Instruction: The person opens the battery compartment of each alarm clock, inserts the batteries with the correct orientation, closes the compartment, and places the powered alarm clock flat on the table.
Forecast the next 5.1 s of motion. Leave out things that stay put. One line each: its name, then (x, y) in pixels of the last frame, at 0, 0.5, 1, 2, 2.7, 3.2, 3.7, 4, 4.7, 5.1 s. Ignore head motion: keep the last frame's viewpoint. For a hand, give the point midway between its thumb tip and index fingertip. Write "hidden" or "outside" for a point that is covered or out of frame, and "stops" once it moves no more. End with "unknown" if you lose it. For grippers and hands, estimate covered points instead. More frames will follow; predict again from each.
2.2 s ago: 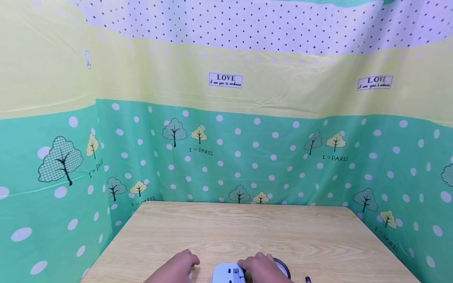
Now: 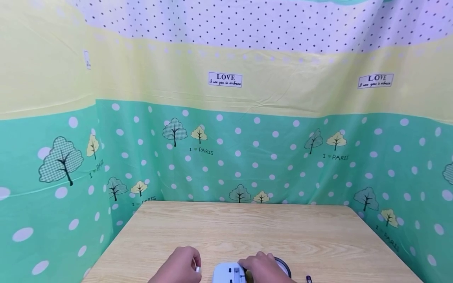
white battery: (197, 270) (202, 266) (207, 263) (214, 256) (224, 253) (228, 254) (231, 254) (234, 255) (236, 259) (238, 261)
left hand: (193, 277) (199, 272) (204, 269) (214, 262) (222, 259) (226, 259) (231, 258) (234, 260) (238, 264) (239, 268)

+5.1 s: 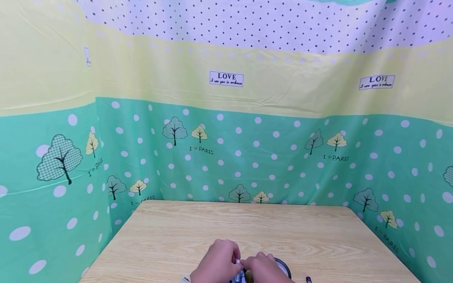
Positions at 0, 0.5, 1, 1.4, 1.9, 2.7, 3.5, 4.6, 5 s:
white battery: (238, 262) (238, 264) (238, 266) hidden hidden (237, 274) stops
left hand: (239, 269) (238, 271) (238, 273) (237, 274) (237, 274) outside stops

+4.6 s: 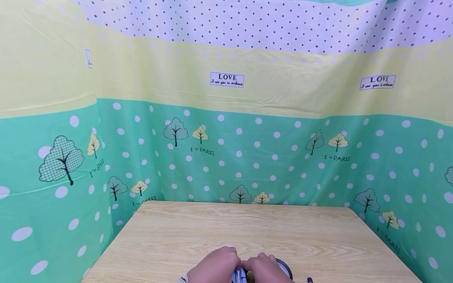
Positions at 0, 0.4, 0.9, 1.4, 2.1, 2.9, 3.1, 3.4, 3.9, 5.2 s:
left hand: outside outside outside outside outside outside outside (239, 279) outside outside
right hand: (233, 281) (233, 281) (233, 281) (233, 281) (233, 281) (233, 281) (233, 282) (234, 282) outside outside

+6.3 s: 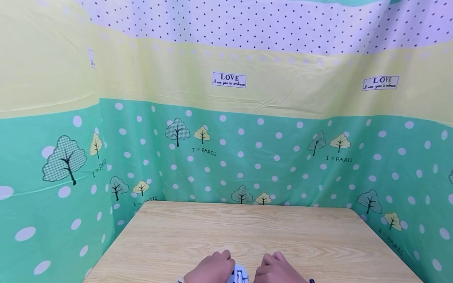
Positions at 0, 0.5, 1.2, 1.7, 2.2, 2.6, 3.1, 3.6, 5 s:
right hand: outside outside outside outside outside stops

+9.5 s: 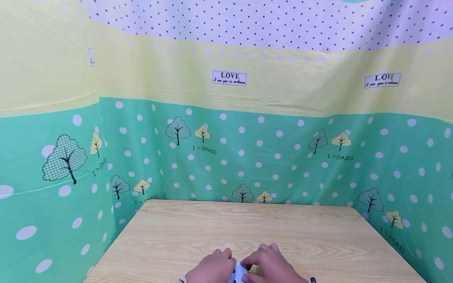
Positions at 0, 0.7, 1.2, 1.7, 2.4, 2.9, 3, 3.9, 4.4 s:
light blue alarm clock: (236, 274) (236, 274) (236, 274) (235, 275) (235, 274) (233, 273) (233, 273) (230, 268) (227, 266)
left hand: outside outside outside outside (229, 282) (227, 279) (228, 279) (225, 263) (225, 259)
right hand: (238, 275) (238, 275) (239, 275) (245, 269) (253, 269) (257, 268) (258, 268) (265, 265) (269, 265)

